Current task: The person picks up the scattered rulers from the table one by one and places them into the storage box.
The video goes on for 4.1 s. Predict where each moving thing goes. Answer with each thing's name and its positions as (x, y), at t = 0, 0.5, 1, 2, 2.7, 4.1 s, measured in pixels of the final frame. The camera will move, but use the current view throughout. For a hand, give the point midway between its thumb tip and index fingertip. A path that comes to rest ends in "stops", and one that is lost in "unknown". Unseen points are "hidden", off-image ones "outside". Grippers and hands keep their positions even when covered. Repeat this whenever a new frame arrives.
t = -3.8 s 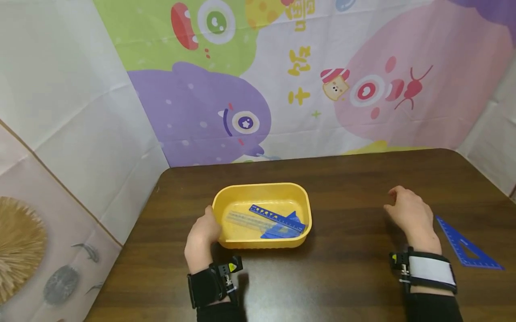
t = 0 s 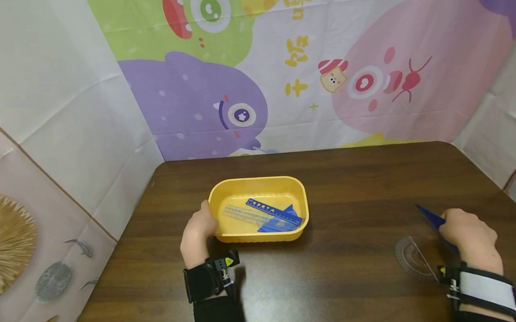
long blue triangular set square: (438, 225) (430, 215) (411, 200) (352, 200) (325, 204) (274, 223)

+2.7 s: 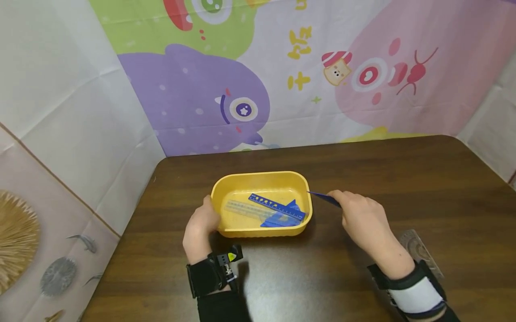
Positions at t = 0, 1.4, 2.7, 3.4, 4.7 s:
long blue triangular set square: (329, 199) (277, 219) (275, 220) (275, 219) (282, 215)
right hand: (331, 199) (277, 207) (275, 212) (275, 213) (314, 194)

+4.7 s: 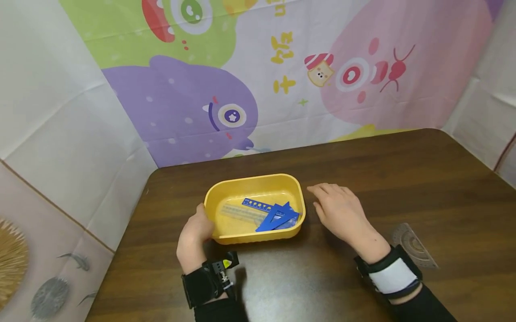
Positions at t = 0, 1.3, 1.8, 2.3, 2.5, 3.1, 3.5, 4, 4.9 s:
clear plastic protractor: (414, 247) hidden hidden hidden hidden hidden hidden hidden (375, 223)
right hand: (306, 195) (361, 213) (369, 226) (373, 229) (379, 226) (383, 232) (381, 229) (379, 227) (369, 220)

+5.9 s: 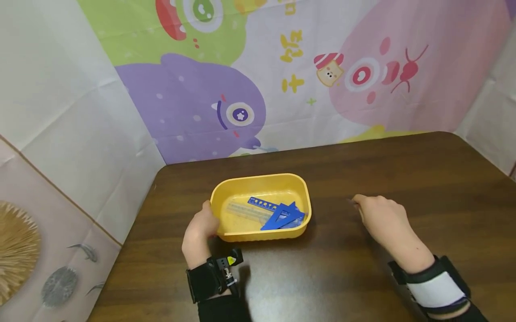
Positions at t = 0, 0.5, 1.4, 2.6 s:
clear plastic protractor: (355, 207) (313, 195) hidden hidden
right hand: (348, 204) (311, 193) (276, 218) (280, 219)

